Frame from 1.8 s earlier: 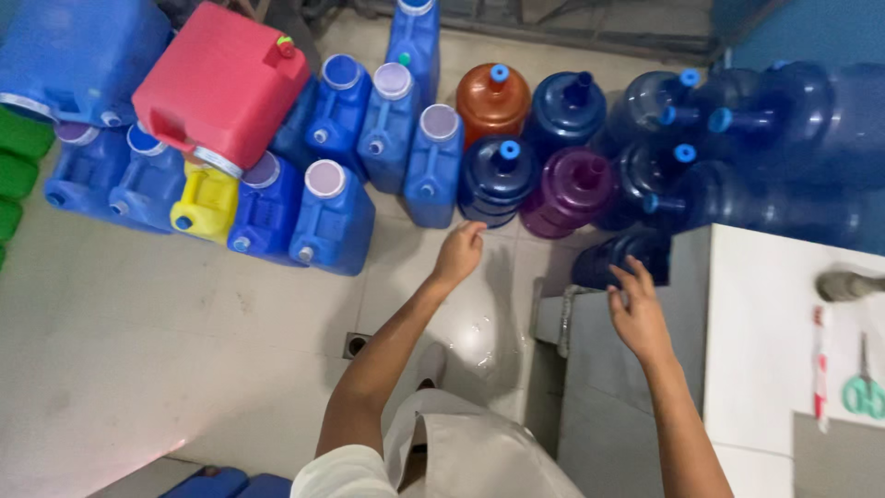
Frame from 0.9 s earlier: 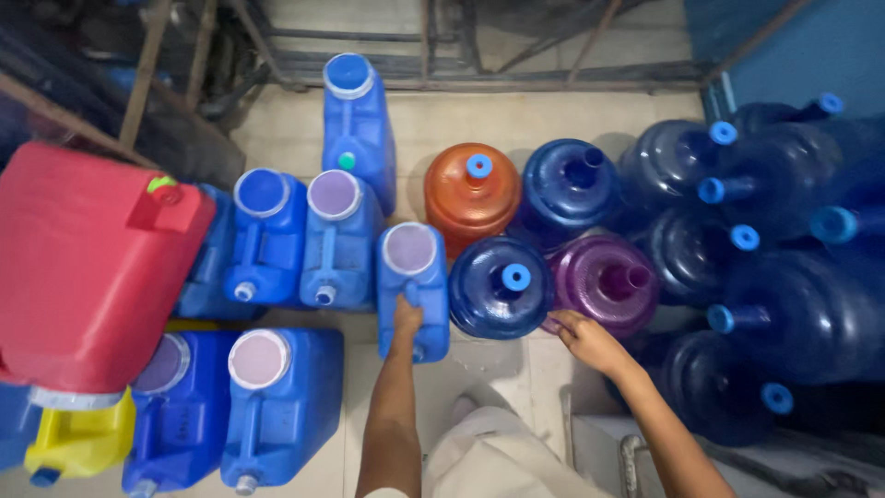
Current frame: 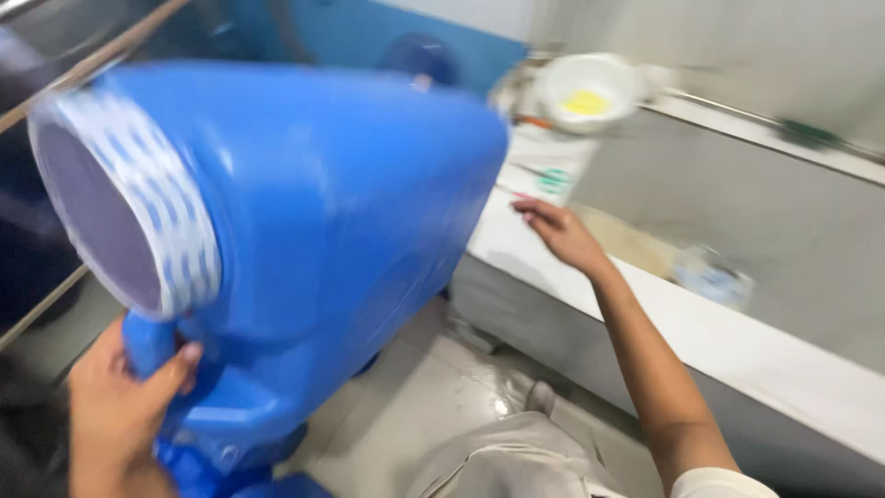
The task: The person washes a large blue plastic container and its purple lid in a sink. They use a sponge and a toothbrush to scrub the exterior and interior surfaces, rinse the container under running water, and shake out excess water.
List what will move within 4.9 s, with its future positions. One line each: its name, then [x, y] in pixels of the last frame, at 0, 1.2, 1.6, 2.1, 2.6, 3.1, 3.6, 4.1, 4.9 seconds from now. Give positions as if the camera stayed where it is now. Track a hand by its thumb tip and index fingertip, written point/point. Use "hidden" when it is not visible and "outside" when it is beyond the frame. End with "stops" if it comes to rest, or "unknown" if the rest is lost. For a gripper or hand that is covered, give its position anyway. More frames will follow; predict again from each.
large blue plastic container: [297, 235] [689, 238] [700, 241] [726, 282] [763, 285] [783, 314] [782, 309] [777, 307] [768, 318]
round purple lid: [104, 208] [752, 160] [799, 195] [814, 295] outside outside outside outside outside
small blue cap: hidden hidden [644, 172] hidden hidden hidden [763, 271] [770, 264] [728, 214]
scissors with mint green handles: [548, 178] [548, 178] [548, 178] [530, 188] [723, 194] [833, 245] [839, 238] [830, 243] [804, 229]
left hand: [201, 347]/[186, 334] [679, 207]/[659, 201] [709, 224]/[710, 203] [719, 324]/[739, 304] [697, 286]/[718, 269] [750, 296]/[729, 288] [710, 292]/[719, 283] [754, 300]/[728, 275] [712, 240]/[706, 229]
right hand: [526, 217]/[514, 206] [703, 150]/[696, 155] [704, 142]/[693, 144] [523, 220]/[526, 211] [708, 223]/[706, 225] [796, 274]/[802, 282] [796, 270]/[803, 276] [794, 272]/[798, 278] [751, 265]/[726, 279]

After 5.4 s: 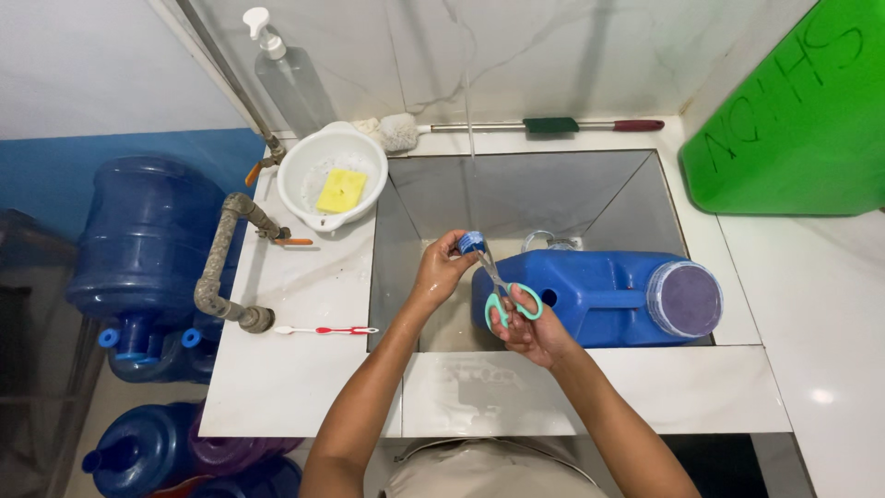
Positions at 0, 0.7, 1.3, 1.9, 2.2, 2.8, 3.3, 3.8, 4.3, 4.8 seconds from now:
large blue plastic container: [592, 297] [592, 297] [592, 297] [592, 297] [592, 297] [542, 298] [447, 301] [449, 304] [456, 307] [452, 297]
round purple lid: [687, 297] [687, 297] [687, 297] [687, 297] [687, 297] [605, 295] [495, 294] [497, 297] [501, 298] [495, 289]
small blue cap: [470, 243] [467, 258] [451, 258] [442, 254] [409, 255] [313, 297] stops
scissors with mint green handles: [505, 293] [494, 258] [493, 223] [512, 197] [565, 195] [642, 260] [529, 276] [528, 269] [464, 240] [513, 264]
short clear plastic seal strip: [473, 239] [475, 254] [473, 241] [479, 227] [520, 241] hidden hidden hidden hidden hidden
left hand: [480, 254]/[477, 242] [472, 271]/[467, 252] [458, 268]/[450, 257] [430, 231]/[452, 243] [411, 236]/[403, 247] [362, 244]/[345, 243] [480, 275]/[486, 259] [489, 277]/[491, 260] [500, 328]/[472, 291] [495, 295]/[474, 266]
right hand: [517, 283]/[498, 320] [480, 272]/[497, 253] [477, 228]/[484, 226] [498, 209]/[506, 204] [565, 204]/[576, 198] [627, 269]/[636, 266] [509, 283]/[520, 270] [513, 269]/[514, 257] [462, 237]/[456, 245] [501, 266]/[502, 255]

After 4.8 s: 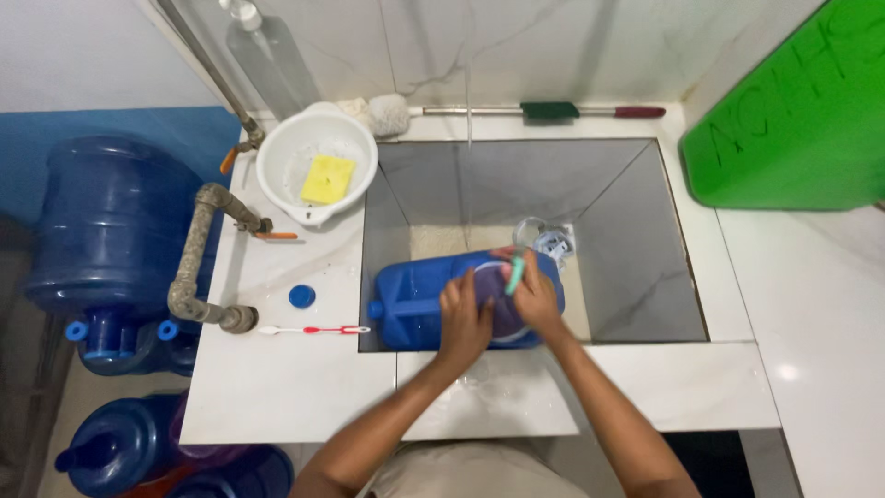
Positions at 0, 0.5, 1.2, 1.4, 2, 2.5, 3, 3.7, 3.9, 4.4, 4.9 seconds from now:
large blue plastic container: [449, 302] [447, 304] [465, 311] stops
round purple lid: [499, 300] [501, 305] [503, 309] [493, 315] [409, 307] [184, 320] [290, 245] [397, 224] [415, 238] [404, 252] [415, 227]
scissors with mint green handles: [516, 270] [552, 283] [507, 227] [557, 295] [440, 235] [367, 255] [469, 151] [443, 236] [448, 229] [427, 235] [556, 170]
long white and blue plastic seal: hidden hidden hidden hidden hidden [226, 360] [329, 282] [387, 207] [420, 225] [406, 228] [502, 188]
left hand: [495, 300]/[473, 270] [490, 293]/[489, 264] [492, 322]/[478, 313] [484, 295]/[469, 265] [422, 316]/[407, 301] [215, 347]/[187, 332] [310, 264]/[304, 249] [406, 216]/[404, 201] [431, 237]/[430, 217] [426, 240]/[420, 220] [417, 248]/[409, 238]
right hand: [502, 271]/[502, 258] [542, 274]/[543, 253] [493, 223]/[488, 222] [533, 300]/[539, 274] [429, 231]/[424, 239] [362, 250]/[350, 256] [452, 150]/[450, 160] [444, 228]/[443, 262] [439, 232]/[446, 254] [439, 242]/[437, 226] [549, 174]/[551, 165]

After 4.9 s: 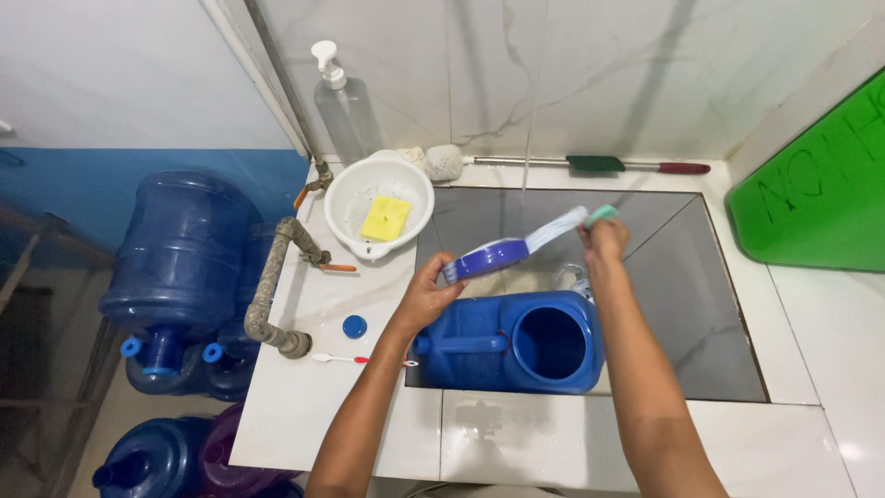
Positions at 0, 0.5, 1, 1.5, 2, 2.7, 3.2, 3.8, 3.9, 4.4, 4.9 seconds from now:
large blue plastic container: [507, 343] [507, 343] [507, 343] [507, 343] [507, 343] [507, 343] [507, 343] [507, 343] [507, 343] [507, 343] [540, 312]
round purple lid: [485, 259] [388, 224] [275, 238] [417, 258] [476, 239] [481, 252] [470, 250] [455, 274] [444, 272] [344, 314] [353, 310]
scissors with mint green handles: [600, 216] [527, 258] [377, 313] stops
yellow and green sponge: [386, 217] [379, 213] [372, 209] [434, 189] [468, 251] [510, 220] [482, 257] [465, 253] [468, 270] [534, 277] [594, 272]
long white and blue plastic seal: [553, 230] [523, 277] [535, 268] [535, 268] [535, 268] hidden hidden hidden hidden hidden hidden
left hand: [470, 280]/[463, 270] [383, 242]/[369, 209] [273, 266]/[240, 226] [412, 257]/[408, 232] [454, 231]/[481, 228] [448, 227]/[467, 231] [448, 225]/[482, 228] [437, 246]/[460, 233] [445, 255]/[452, 233] [417, 328]/[401, 294] [541, 320]/[519, 301]
right hand: [593, 220]/[595, 212] [529, 266]/[543, 248] [356, 220]/[360, 225] [436, 188]/[431, 163] [472, 248]/[469, 228] [499, 208]/[497, 209] [486, 261]/[483, 250] [460, 259]/[458, 249] [463, 273]/[463, 266] [526, 277]/[525, 267] [552, 284]/[555, 275]

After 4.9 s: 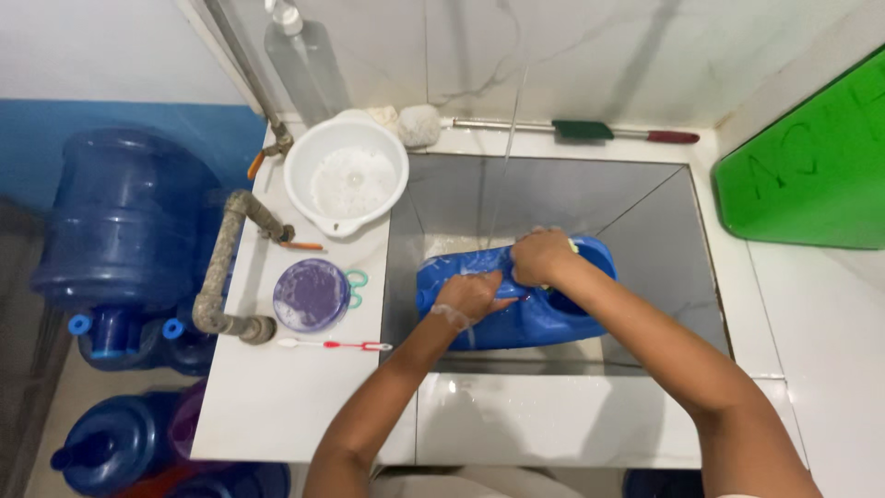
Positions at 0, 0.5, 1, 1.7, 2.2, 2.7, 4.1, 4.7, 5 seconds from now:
large blue plastic container: [512, 295] [501, 274] [508, 258] [471, 282] [472, 276] [473, 278] [552, 265] [525, 278] [511, 295]
yellow and green sponge: [567, 250] [546, 184] [494, 239] [514, 316] [510, 305] [510, 296] [613, 180] [596, 217] [534, 218]
left hand: [512, 302]/[490, 284] [487, 239]/[463, 239] [481, 235]/[461, 239] [421, 257]/[402, 267] [422, 256]/[404, 270] [424, 258]/[410, 273] [560, 235]/[545, 211] [537, 259]/[517, 247] [513, 286]/[496, 266]
right hand: [524, 264]/[526, 254] [541, 199]/[547, 181] [487, 280]/[480, 267] [508, 313]/[507, 293] [510, 314]/[509, 288] [512, 296]/[514, 289] [606, 193]/[609, 178] [592, 206]/[585, 200] [533, 215]/[523, 215]

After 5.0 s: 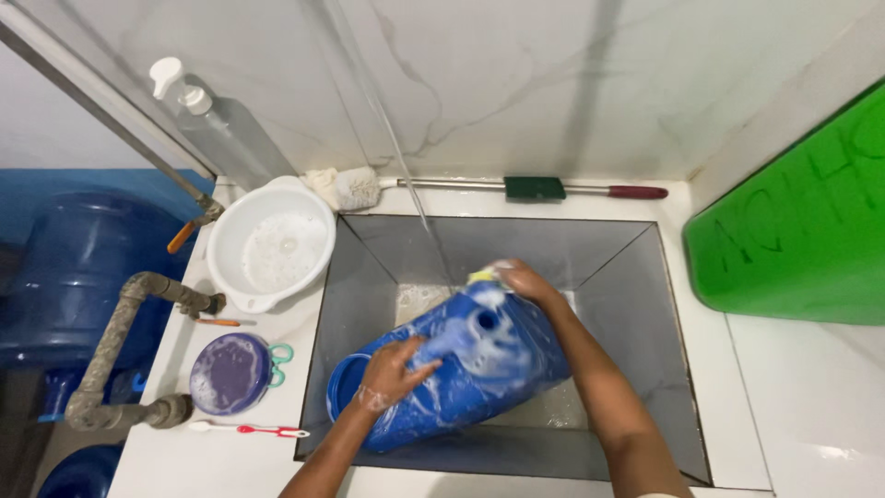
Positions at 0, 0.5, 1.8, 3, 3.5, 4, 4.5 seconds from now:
large blue plastic container: [445, 367] [422, 361] [428, 334] [444, 319] [488, 347] [482, 353] [452, 342]
yellow and green sponge: [488, 275] [506, 298] [414, 346] [483, 252] [534, 277] hidden hidden
left hand: [437, 364]/[424, 338] [362, 322]/[361, 331] [382, 294]/[360, 271] [436, 312]/[421, 300] [489, 349]/[493, 330] [468, 345]/[474, 334] [444, 346]/[443, 331]
right hand: [486, 273]/[478, 271] [491, 298]/[498, 292] [404, 381]/[412, 332] [472, 282]/[487, 247] [514, 239]/[513, 259] [527, 408]/[564, 386] [455, 305]/[480, 296]

